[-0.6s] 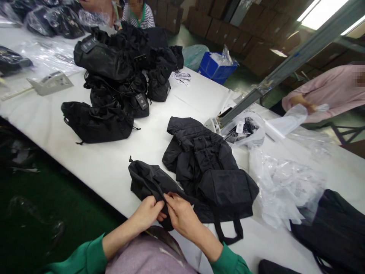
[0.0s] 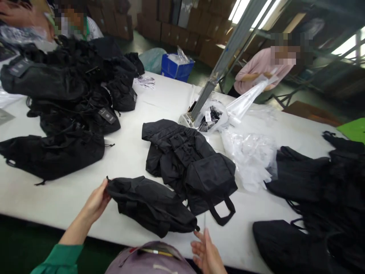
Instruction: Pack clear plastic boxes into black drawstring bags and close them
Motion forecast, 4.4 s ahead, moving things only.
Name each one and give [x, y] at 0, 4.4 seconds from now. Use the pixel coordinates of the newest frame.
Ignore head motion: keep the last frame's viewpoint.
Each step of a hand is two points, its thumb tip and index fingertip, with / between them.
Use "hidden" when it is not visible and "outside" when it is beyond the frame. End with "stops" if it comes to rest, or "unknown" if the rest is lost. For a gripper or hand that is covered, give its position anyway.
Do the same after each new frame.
black drawstring bag: [151, 204] [179, 92]
left hand: [105, 179]/[113, 180] [122, 190]/[123, 186]
right hand: [207, 222]/[198, 227] [220, 178]/[221, 168]

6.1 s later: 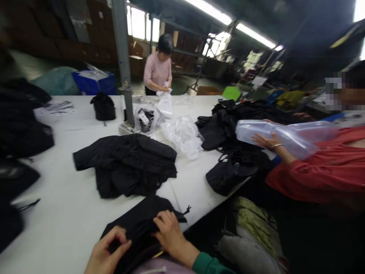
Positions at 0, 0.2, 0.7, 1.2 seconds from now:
black drawstring bag: [143, 227] [136, 229] [131, 227] [111, 221]
left hand: [130, 241]/[123, 251] [117, 241]/[122, 249] [125, 221]/[124, 231] [96, 184]/[91, 186]
right hand: [153, 230]/[153, 219] [149, 212]/[143, 217] [136, 221]/[132, 221] [131, 254]/[129, 248]

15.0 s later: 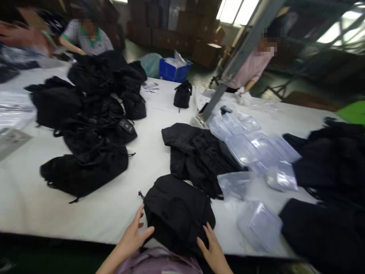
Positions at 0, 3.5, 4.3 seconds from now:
clear plastic box: [259, 226] [223, 224] [176, 212]
right hand: [201, 242]/[204, 230] [227, 239]/[221, 213] [190, 234]/[176, 197]

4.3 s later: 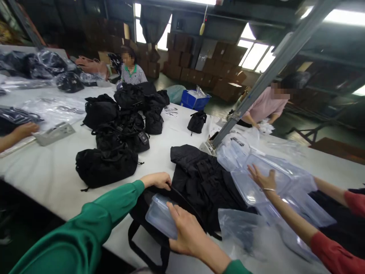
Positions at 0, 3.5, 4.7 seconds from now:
black drawstring bag: [165, 217] [155, 235] [153, 235]
clear plastic box: [164, 216] [159, 233] hidden
left hand: [177, 186]/[174, 184] [160, 261]/[160, 270] [160, 248]/[158, 270]
right hand: [172, 239]/[166, 202] [169, 221]/[167, 221] [161, 246]/[154, 245]

